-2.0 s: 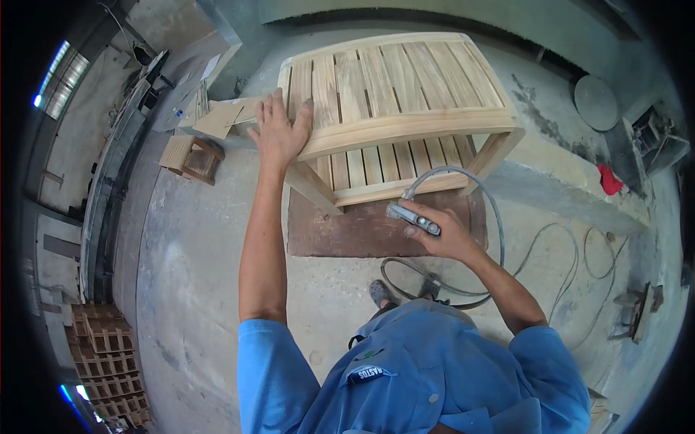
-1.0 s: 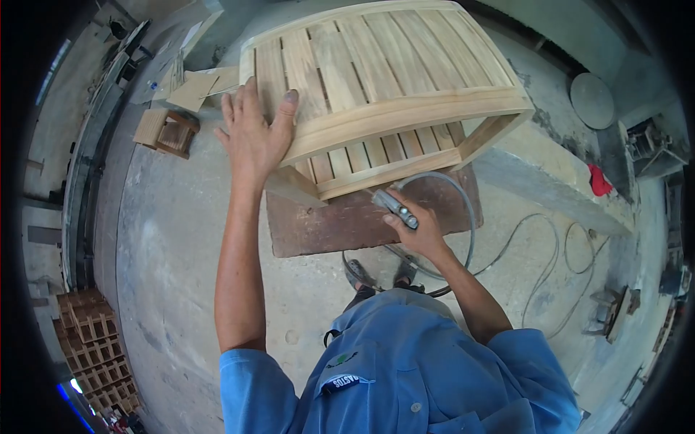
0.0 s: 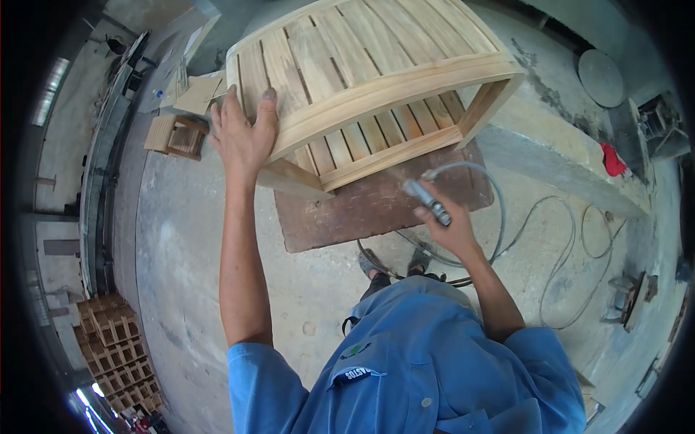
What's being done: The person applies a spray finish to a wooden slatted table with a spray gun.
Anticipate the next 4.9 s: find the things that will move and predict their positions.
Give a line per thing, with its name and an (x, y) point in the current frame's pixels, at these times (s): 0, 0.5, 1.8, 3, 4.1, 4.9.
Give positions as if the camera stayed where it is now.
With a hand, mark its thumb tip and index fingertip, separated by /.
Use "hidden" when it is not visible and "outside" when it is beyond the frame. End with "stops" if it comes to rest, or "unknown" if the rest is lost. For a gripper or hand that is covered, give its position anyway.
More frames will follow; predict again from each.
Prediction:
metal spray gun with hose: (426, 201) (382, 192) (402, 154) (450, 138) (446, 123) (462, 126)
left hand: (272, 96)/(231, 89) (271, 98)/(226, 96) (260, 95)/(217, 102) stops
right hand: (420, 211)/(423, 182) (373, 205)/(371, 175) (395, 164)/(393, 136) (440, 149)/(442, 120) (436, 134)/(437, 106) (454, 138)/(455, 110)

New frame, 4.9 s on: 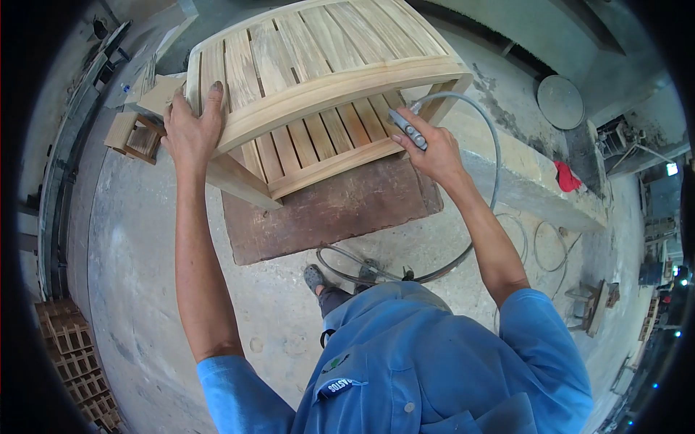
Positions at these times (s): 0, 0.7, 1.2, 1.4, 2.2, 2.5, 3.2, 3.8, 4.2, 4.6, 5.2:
wooden slatted table: (320, 87) (322, 88) (313, 87) (308, 87) (313, 95) (313, 87) (321, 85) (321, 88) (326, 70) (316, 72) (321, 69)
metal spray gun with hose: (408, 129) (406, 182) (363, 113) (341, 114) (315, 175) (312, 129) (366, 178) (360, 224) (403, 202) (340, 172) (431, 219)
right hand: (400, 140)/(403, 113) (399, 190)/(397, 160) (352, 119)/(358, 98) (330, 121)/(335, 105) (307, 183)/(300, 159) (302, 141)/(302, 119) (362, 201)/(352, 159) (357, 238)/(347, 208) (392, 215)/(401, 184) (335, 190)/(356, 145) (421, 218)/(442, 204)

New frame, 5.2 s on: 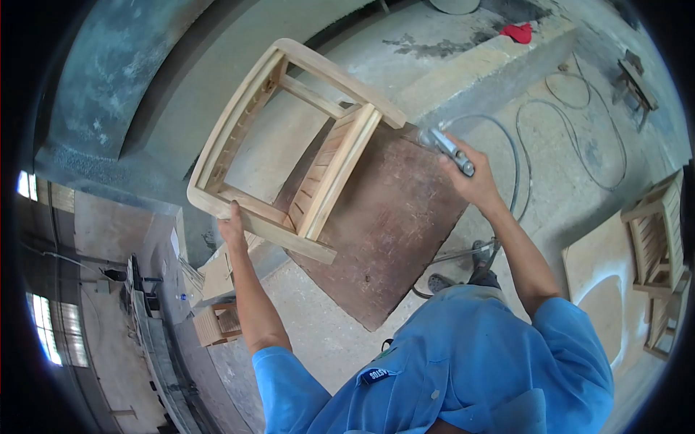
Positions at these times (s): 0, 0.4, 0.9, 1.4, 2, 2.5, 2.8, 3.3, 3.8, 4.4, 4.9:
wooden slatted table: (295, 152) (299, 146) (286, 145) (287, 146) (298, 144) (301, 143) (290, 137) (253, 149) (234, 170) (232, 179) (251, 171)
metal spray gun with hose: (447, 151) (434, 145) (400, 177) (366, 233) (422, 148) (412, 156) (367, 135) (315, 107) (340, 123) (379, 163) (359, 208)
left hand: (234, 201)/(227, 206) (226, 204)/(220, 211) (218, 207)/(216, 221) (220, 206)/(216, 221) (222, 205)/(217, 218) (226, 210)/(221, 220) (239, 218)/(226, 223) (254, 226)/(239, 232) (256, 231)/(241, 236) (261, 232)/(245, 238) (278, 254)/(271, 254)
right hand: (440, 157)/(443, 135) (429, 152)/(434, 136) (398, 185)/(393, 166) (369, 247)/(359, 220) (414, 151)/(420, 138) (403, 157)/(409, 147) (359, 139)/(366, 126) (304, 115)/(314, 98) (328, 133)/(338, 109) (373, 172)/(379, 147) (360, 220)/(357, 194)

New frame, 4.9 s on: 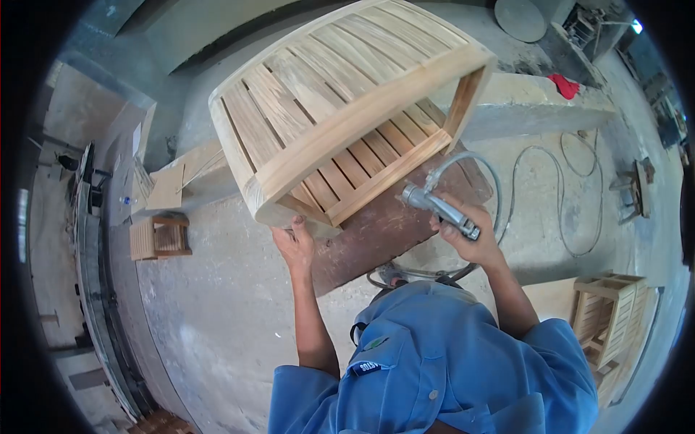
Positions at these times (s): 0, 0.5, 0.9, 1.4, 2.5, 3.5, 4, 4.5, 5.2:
wooden slatted table: (347, 114) (424, 147) (402, 143) (390, 142) (344, 129) (344, 129) (344, 129) (344, 129) (343, 136)
metal spray gun with hose: (439, 210) (439, 277) (517, 285) (575, 308) (507, 299) (621, 258) (617, 246) (576, 257) (606, 264)
brown square turntable board: (375, 190) (365, 200) (365, 190) (373, 186) stops
left hand: (295, 214)/(278, 206) (358, 284)/(349, 283) (401, 283)/(392, 275) (421, 259)/(414, 244) (368, 329)/(364, 323) (373, 326)/(375, 321) (367, 340)/(367, 335) (347, 304)/(347, 297) (368, 255)/(348, 236)
right hand: (441, 227)/(437, 193) (444, 295)/(436, 258) (515, 298)/(514, 272) (574, 328)/(574, 292) (506, 309)/(503, 290) (615, 272)/(622, 244) (612, 265)/(613, 224) (564, 288)/(562, 233) (600, 288)/(606, 238)

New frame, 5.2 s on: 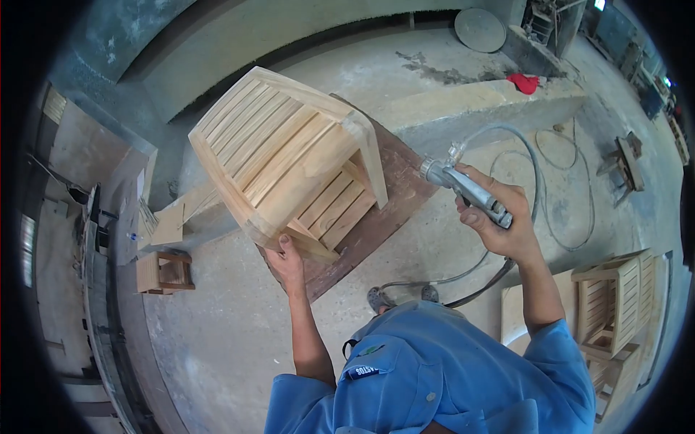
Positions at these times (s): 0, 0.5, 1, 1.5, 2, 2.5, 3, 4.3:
wooden slatted table: (291, 163) (278, 161) (273, 157) (287, 170) (255, 149) (226, 127) (230, 114) (199, 130)
metal spray gun with hose: (465, 190) (448, 223) (396, 199) (356, 237) (412, 214) (351, 221) (335, 147) (287, 154)
left hand: (281, 235)/(274, 227) (228, 200)/(229, 198) (219, 187)/(220, 187) (264, 226)/(263, 221) (176, 143)/(188, 152) (155, 106)/(167, 121) (181, 118)/(180, 132) (177, 129)/(180, 137)
right hand: (460, 215)/(460, 166) (441, 241)/(443, 206) (389, 216)/(390, 184) (354, 251)/(352, 225) (409, 226)/(410, 199) (357, 235)/(352, 201) (332, 166)/(332, 128) (282, 162)/(285, 146)

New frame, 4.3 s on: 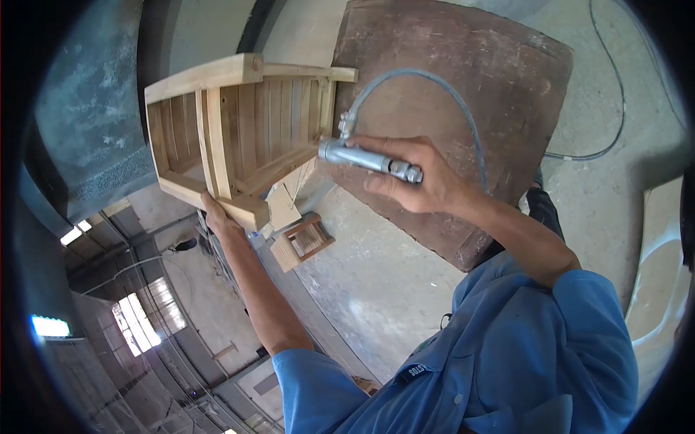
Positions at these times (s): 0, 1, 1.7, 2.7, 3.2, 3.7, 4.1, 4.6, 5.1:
wooden slatted table: (239, 136) (234, 117) (236, 115) (233, 115) (234, 114) (231, 115) (226, 110) (227, 107) (226, 97)
metal spray gun with hose: (367, 161) (369, 162) (386, 133) (353, 145) (381, 99) (354, 133) (370, 102) (401, 76) (316, 156)
left hand: (205, 187)/(217, 183) (202, 174)/(216, 170) (201, 171)/(215, 168) (203, 172)/(216, 170) (203, 171)/(217, 169) (201, 170)/(217, 168) (204, 171)/(214, 169) (205, 172)/(213, 169) (200, 168)/(215, 168)
right hand: (368, 185)/(354, 145) (361, 180)/(361, 147) (373, 148)/(378, 120) (344, 155)/(347, 135) (368, 110)/(371, 96) (347, 138)/(346, 127) (360, 109)/(362, 95) (389, 80)/(396, 71) (314, 167)/(311, 143)

